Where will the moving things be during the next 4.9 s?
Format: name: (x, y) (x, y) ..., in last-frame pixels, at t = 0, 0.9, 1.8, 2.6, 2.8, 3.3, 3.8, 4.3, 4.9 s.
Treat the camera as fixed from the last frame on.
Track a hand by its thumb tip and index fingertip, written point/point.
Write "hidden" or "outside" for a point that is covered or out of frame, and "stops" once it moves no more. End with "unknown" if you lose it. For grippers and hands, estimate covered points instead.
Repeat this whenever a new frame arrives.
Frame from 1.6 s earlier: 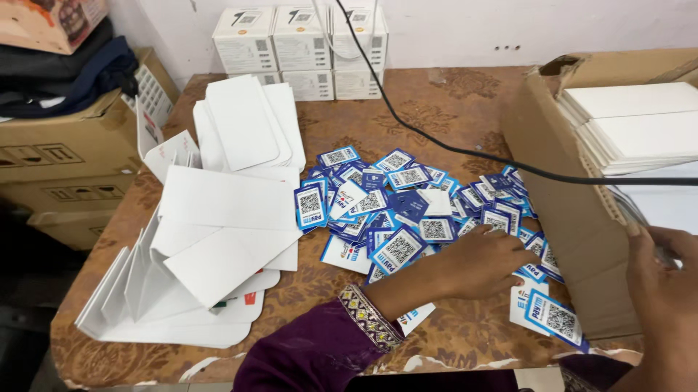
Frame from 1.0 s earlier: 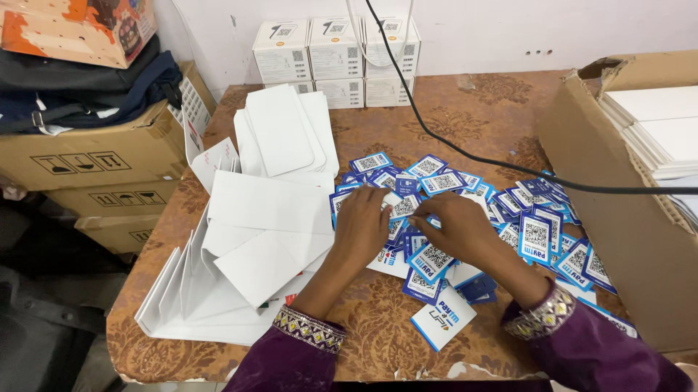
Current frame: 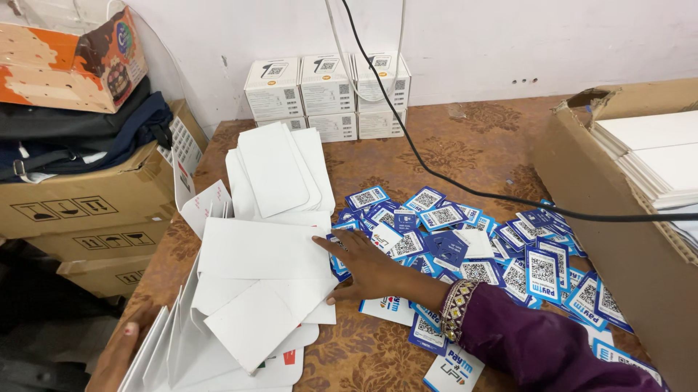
stack of white QR standees: (207, 343) (305, 283) (464, 260) (501, 387) (468, 362) (496, 363) (498, 357) (478, 257) (464, 259)
left hand: (126, 320)/(147, 313) (268, 244)/(275, 242) (519, 122)/(519, 86) outside/(516, 349) outside/(511, 387) outside/(523, 345) outside/(520, 365) (490, 299)/(488, 246) (439, 224)/(437, 222)
right hand: (330, 304)/(316, 238) (361, 300)/(346, 227) (464, 252)/(468, 234) (552, 263)/(555, 233) (558, 264)/(563, 229) (561, 262)/(560, 232) (560, 260)/(560, 233) (559, 229)/(565, 218) (497, 238)/(506, 232)

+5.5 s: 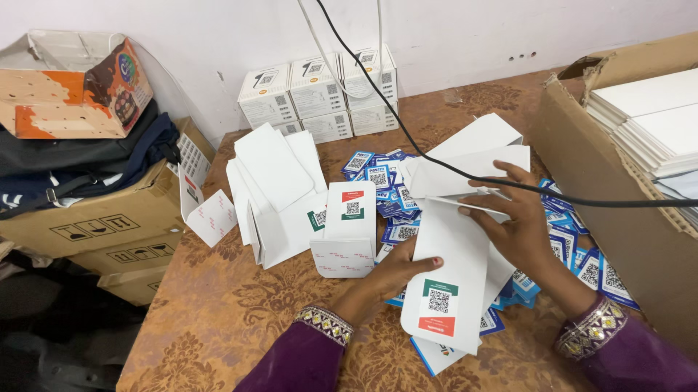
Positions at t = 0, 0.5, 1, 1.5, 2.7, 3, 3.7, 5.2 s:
stack of white QR standees: (449, 267) (425, 247) (425, 256) (421, 248) (417, 242) (405, 245) (426, 262) (423, 245)
white QR standee: hidden (486, 256) (485, 255) (490, 255) (483, 229) (436, 264) (426, 262) (423, 245)
white QR standee: hidden hidden hidden hidden hidden (502, 268) (502, 268) (509, 245)
left hand: (442, 260)/(443, 240) (407, 248)/(410, 229) (402, 250)/(410, 229) (402, 246)/(404, 226) (402, 244)/(408, 231) (396, 231)/(409, 224) (421, 261)/(415, 232) (410, 247)/(414, 230)
right hand: (466, 214)/(464, 198) (501, 206)/(503, 188) (498, 196)/(498, 189) (508, 202)/(500, 191) (526, 150)/(528, 151) (449, 194)/(445, 184) (454, 204)/(458, 197) (527, 185)/(535, 185)

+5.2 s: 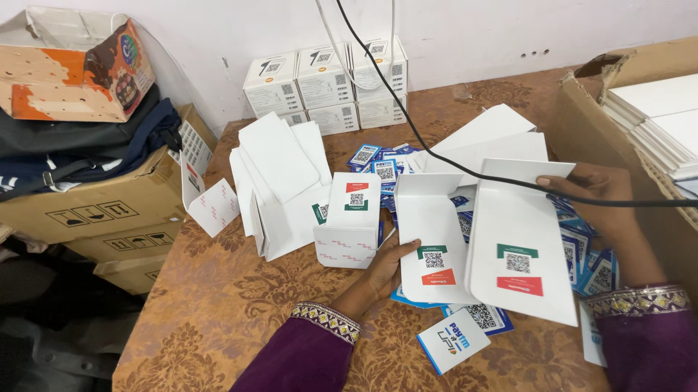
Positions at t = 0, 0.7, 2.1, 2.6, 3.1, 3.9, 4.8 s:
stack of white QR standees: (432, 240) (427, 236) (428, 240) (426, 240) (447, 257) (447, 246) (459, 234)
white QR standee: (350, 218) (350, 218) (350, 218) (350, 218) (350, 218) (350, 218) (333, 224)
white QR standee: (521, 242) (552, 238) (428, 240) (426, 240) hidden hidden hidden
white QR standee: hidden (486, 229) (500, 241) (515, 245) (450, 261) (447, 247) (459, 234)
left hand: (420, 240)/(423, 224) (408, 237)/(416, 223) (411, 237)/(415, 229) (409, 228)/(413, 223) (434, 258)/(428, 230) (428, 233)/(429, 237) (358, 253)/(342, 241)
right hand: (543, 181)/(550, 182) (585, 167)/(587, 172) (518, 185)/(524, 176) (527, 176)/(530, 169) (471, 203)/(477, 192) (444, 228)/(446, 213) (460, 218)/(467, 210)

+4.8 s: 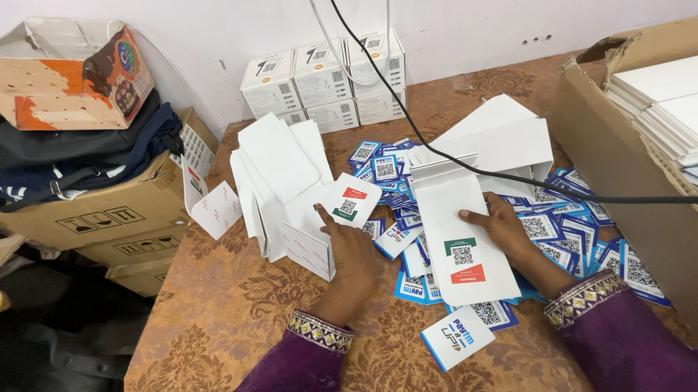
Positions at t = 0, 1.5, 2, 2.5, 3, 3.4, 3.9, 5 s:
stack of white QR standees: (460, 231) (432, 230) (419, 222) (433, 236) (429, 227) (431, 224) (431, 224) (425, 219)
white QR standee: (460, 231) (432, 230) hidden hidden hidden hidden hidden hidden
white QR standee: (496, 145) (493, 165) (462, 242) (438, 244) (427, 227) (430, 224) (431, 223) (425, 219)
white QR standee: (491, 115) (491, 115) (491, 115) (491, 115) (491, 115) (475, 131) (495, 127) (483, 155)
left hand: (358, 252)/(342, 240) (420, 232)/(423, 222) (421, 234)/(420, 222) (429, 239)/(430, 227) (430, 244)/(429, 226) (426, 238)/(429, 228) (425, 237)/(428, 229) (409, 228)/(423, 227)
right hand: (460, 215)/(468, 206) (507, 220)/(504, 183) (430, 258)/(426, 228) (470, 318)/(422, 240) (449, 270)/(424, 220) (457, 179)/(462, 154) (478, 173)/(498, 139) (418, 295)/(405, 260)

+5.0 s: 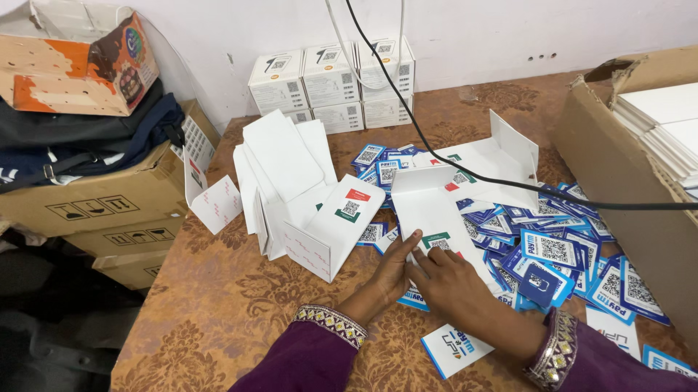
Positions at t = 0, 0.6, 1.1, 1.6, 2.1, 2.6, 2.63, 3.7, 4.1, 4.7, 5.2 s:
stack of white QR standees: (433, 223) (457, 230) (511, 193) (674, 158) outside outside outside outside outside stops
white QR standee: (433, 223) (457, 230) (511, 193) (674, 158) outside outside outside outside outside stops
left hand: (416, 231)/(429, 231) (442, 243)/(436, 216) (471, 241)/(451, 216) (560, 212)/(547, 176) outside outside outside outside outside (499, 211)/(501, 199) (461, 221)/(464, 208)
right hand: (423, 299)/(412, 264) (455, 215)/(476, 200) (501, 191)/(519, 172) (614, 202)/(637, 147) outside outside outside outside outside (520, 257)/(512, 235) (488, 213)/(496, 198)

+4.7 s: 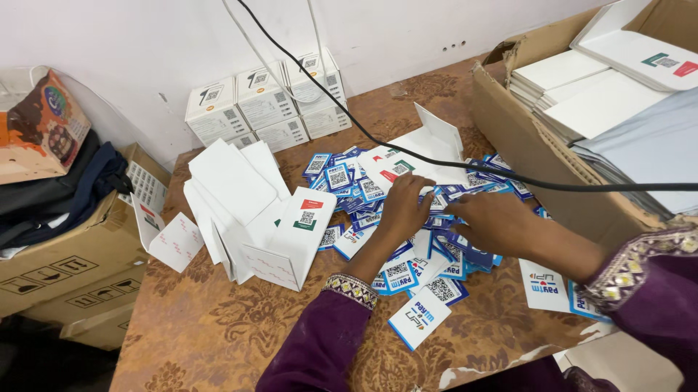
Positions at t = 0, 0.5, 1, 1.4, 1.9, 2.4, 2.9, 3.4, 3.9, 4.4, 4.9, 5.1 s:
white QR standee: (420, 155) (420, 155) (420, 155) (419, 163) (424, 166) (411, 172) (408, 170) (419, 166) (444, 149) (473, 135) stops
white QR standee: hidden hidden hidden (376, 155) (376, 155) (376, 155) (376, 155) (376, 155) (392, 156) (406, 156) stops
left hand: (433, 194)/(433, 183) (406, 209)/(406, 197) (405, 214)/(401, 197) (407, 211)/(400, 195) (418, 205)/(394, 185) (414, 209)/(388, 183) (416, 214)/(391, 184) (401, 193)/(393, 173) (412, 197)/(407, 167) (409, 186)/(389, 167) (418, 197)/(383, 180) (418, 196)/(380, 177)
right hand: (454, 230)/(446, 212) (428, 197)/(433, 182) (451, 181)/(458, 170) (443, 184)/(446, 177) (435, 197)/(439, 193) (431, 195)/(439, 193) (429, 189)/(439, 175) (434, 188)/(430, 177) (453, 174)/(450, 163) (474, 162)/(475, 154) stops

